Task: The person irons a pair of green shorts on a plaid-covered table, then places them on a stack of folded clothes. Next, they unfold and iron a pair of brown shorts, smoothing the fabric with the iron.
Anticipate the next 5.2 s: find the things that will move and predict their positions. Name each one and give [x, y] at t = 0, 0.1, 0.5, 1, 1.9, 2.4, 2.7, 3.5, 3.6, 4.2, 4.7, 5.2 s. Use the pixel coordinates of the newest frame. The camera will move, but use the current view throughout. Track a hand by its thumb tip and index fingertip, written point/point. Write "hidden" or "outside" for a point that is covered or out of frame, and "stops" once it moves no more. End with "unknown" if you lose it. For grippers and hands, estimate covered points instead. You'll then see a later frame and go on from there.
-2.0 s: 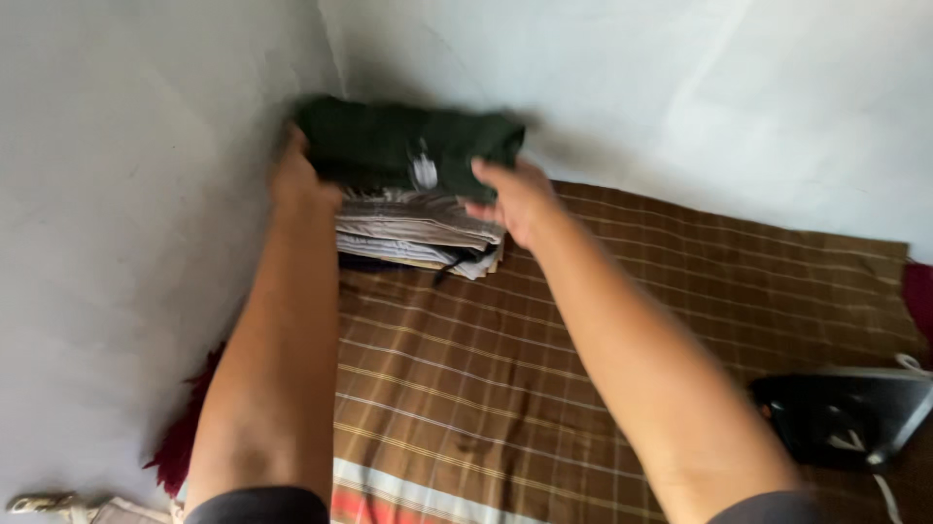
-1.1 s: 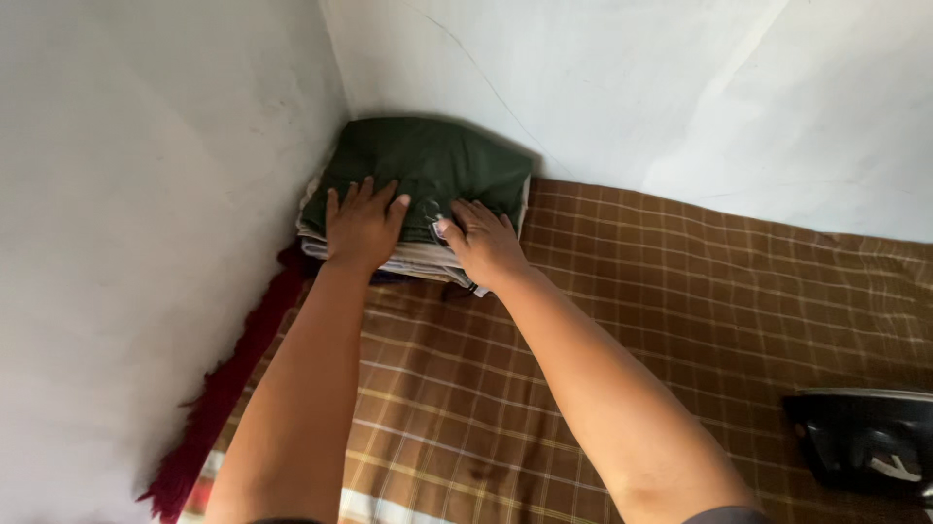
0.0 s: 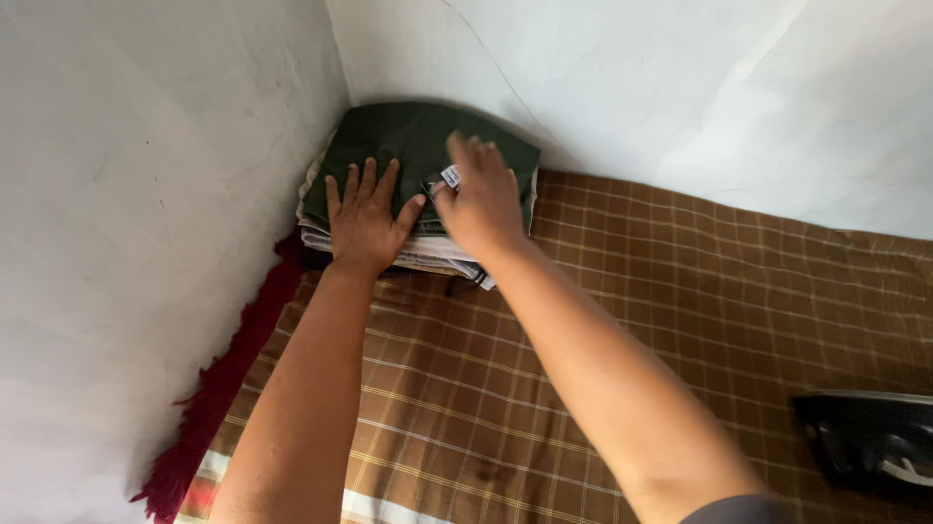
purple satin shorts: hidden hidden hidden hidden hidden hidden hidden hidden hidden hidden outside [782, 510]
left hand: [424, 195]/[395, 165] [423, 200]/[398, 170] [430, 202]/[400, 177] [428, 202]/[401, 175] [425, 204]/[398, 162] [615, 388]/[601, 321] [639, 415]/[618, 340] outside outside outside outside outside
right hand: [441, 185]/[450, 140] [426, 200]/[455, 182] [432, 207]/[467, 185] [461, 281]/[455, 212] [470, 281]/[514, 206] [620, 416]/[644, 356] [730, 507]/[759, 443] outside outside outside outside outside/[837, 464]

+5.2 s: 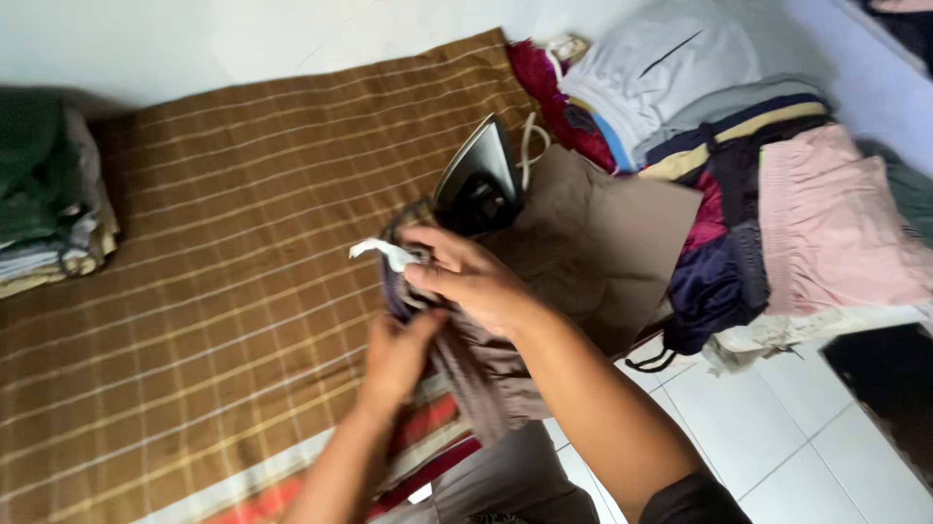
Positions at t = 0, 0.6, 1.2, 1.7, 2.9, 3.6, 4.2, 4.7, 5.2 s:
brown shorts: [561, 277] [355, 338] [298, 327] [291, 324] [309, 319] [306, 325] [306, 321] [314, 318] [286, 325]
purple satin shorts: [394, 291] [436, 328] [477, 363] [469, 358] [650, 189] [608, 179] [651, 138] [589, 175] [589, 175]
left hand: [468, 297]/[438, 297] [260, 311]/[199, 274] [129, 297]/[106, 289] [85, 307]/[80, 324] [128, 321]/[111, 317] [135, 320]/[112, 317] [135, 321]/[104, 311] [141, 331]/[89, 327] [143, 326]/[90, 318]
right hand: [404, 271]/[401, 234] [469, 261]/[473, 235] [410, 267]/[413, 244] [487, 261]/[472, 244] [762, 88]/[784, 96] [567, 179]/[624, 128] [676, 109]/[690, 110] [544, 232]/[544, 223] [435, 253]/[452, 245]

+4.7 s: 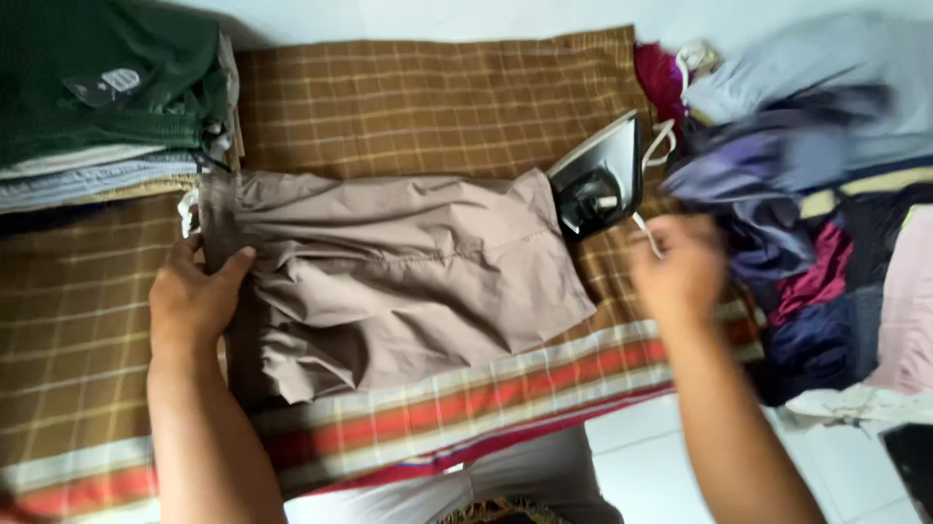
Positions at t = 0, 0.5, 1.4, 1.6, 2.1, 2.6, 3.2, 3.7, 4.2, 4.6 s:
brown shorts: [401, 277] [392, 272] [390, 265] [390, 263] [389, 264] [397, 268] [393, 269] [419, 271] [414, 276] [422, 275]
left hand: [246, 252]/[200, 239] [245, 248]/[202, 230] [207, 197]/[174, 192] [206, 197]/[176, 196] [241, 295]/[170, 277] [243, 270]/[209, 220] [434, 151]/[426, 146] [504, 160]/[500, 161] [502, 172]/[503, 171] [517, 148]/[510, 122]
right hand: [642, 241]/[644, 232] [522, 239]/[539, 235] [457, 147]/[464, 143] [471, 148]/[477, 140] [545, 273]/[565, 253] [551, 289]/[564, 259] [549, 301]/[560, 269] [548, 308]/[564, 268] [538, 321]/[562, 320] [556, 312]/[573, 288]

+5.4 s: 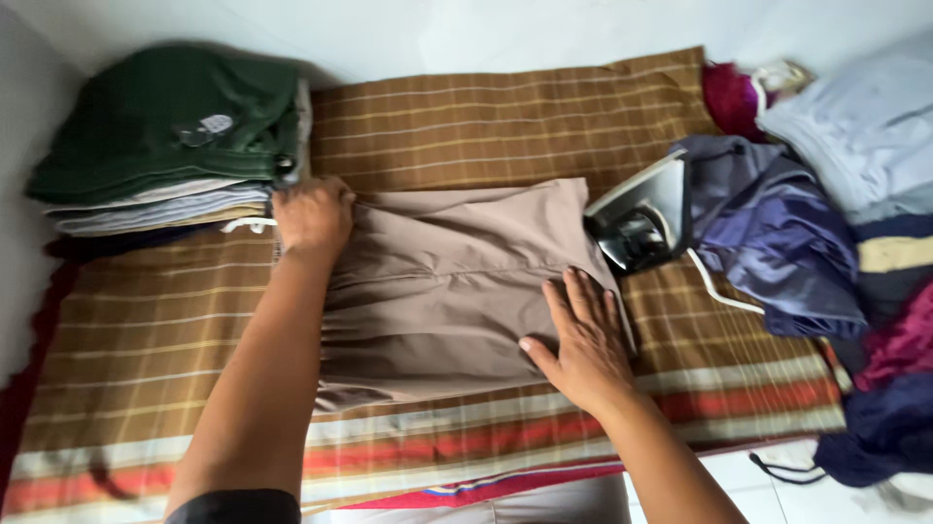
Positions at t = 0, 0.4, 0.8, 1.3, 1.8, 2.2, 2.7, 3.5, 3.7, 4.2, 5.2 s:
black clothes iron: [641, 218] [641, 218] [641, 218] [641, 218] [641, 218] [646, 214] [750, 189] [597, 274] [597, 293] [580, 313] [586, 273]
left hand: [349, 196]/[341, 195] [440, 196]/[424, 204] [433, 178]/[426, 181] [552, 198]/[524, 190] [558, 203]/[538, 197] [560, 189]/[552, 188] [617, 296]/[610, 251] [573, 373]/[521, 287] [571, 372]/[522, 285] [463, 373]/[405, 296] [552, 340]/[520, 279]
right hand: [525, 343]/[549, 285] [522, 343]/[543, 297] [522, 345]/[541, 299] [560, 319]/[579, 294] [598, 303]/[633, 278] [642, 230]/[665, 221] [769, 192]/[772, 200] [576, 231]/[612, 225] [580, 248]/[610, 244] [563, 281]/[593, 284] [569, 232]/[606, 231]

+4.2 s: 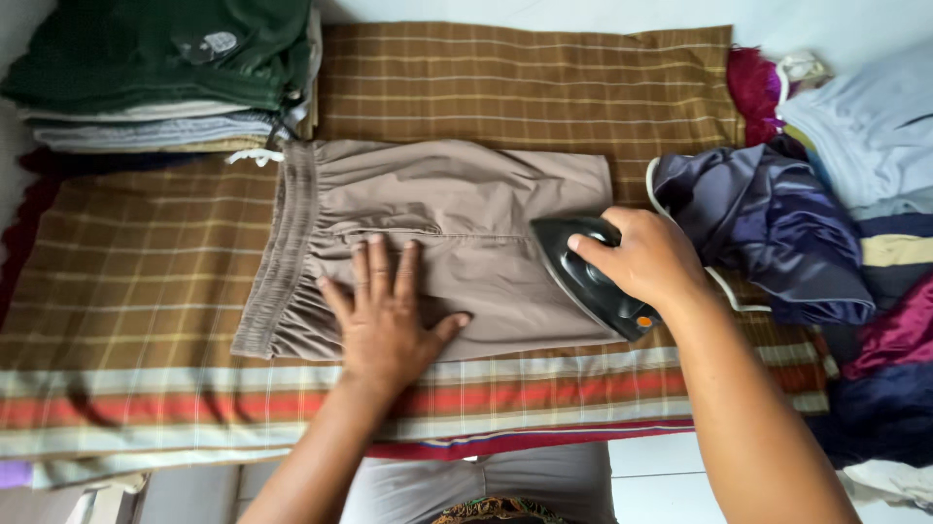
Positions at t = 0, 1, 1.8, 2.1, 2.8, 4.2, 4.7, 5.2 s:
black clothes iron: [590, 274] [599, 236] [564, 185] [577, 217] [584, 285] [476, 288] [449, 285] [458, 276]
left hand: [464, 326]/[411, 243] [556, 302]/[528, 239] [560, 308]/[527, 241] [561, 308]/[528, 239] [531, 282]/[522, 227] [395, 278]/[376, 241] [364, 227]/[359, 213] [389, 269]/[382, 236]
right hand: [576, 241]/[604, 249] [584, 195]/[620, 199] [547, 143]/[576, 151] [559, 169]/[596, 164] [568, 256]/[606, 272] [475, 286]/[503, 270] [446, 279]/[479, 265] [452, 262]/[486, 251]

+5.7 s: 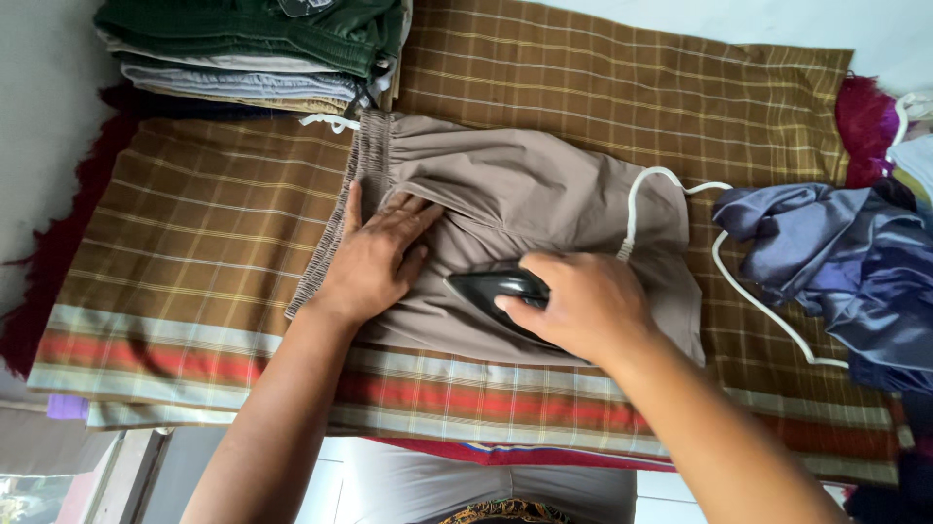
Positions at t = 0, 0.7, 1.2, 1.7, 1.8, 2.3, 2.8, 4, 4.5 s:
black clothes iron: [510, 301] [473, 278] [468, 288] [423, 276] [428, 283] [395, 317] [323, 314] [485, 319] [673, 317]
left hand: [424, 256]/[438, 209] [447, 321]/[396, 247] [427, 324]/[385, 241] [372, 328]/[350, 233] [365, 328]/[338, 233] [293, 324]/[207, 263] [231, 337]/[162, 288] [377, 300]/[358, 239] [378, 297]/[358, 240]
right hand: [509, 308]/[534, 288] [460, 271]/[496, 264] [442, 264]/[480, 256] [401, 255]/[438, 248] [407, 259]/[444, 254] [377, 308]/[414, 298] [315, 314]/[349, 293] [469, 314]/[496, 292] [663, 283]/[702, 288]

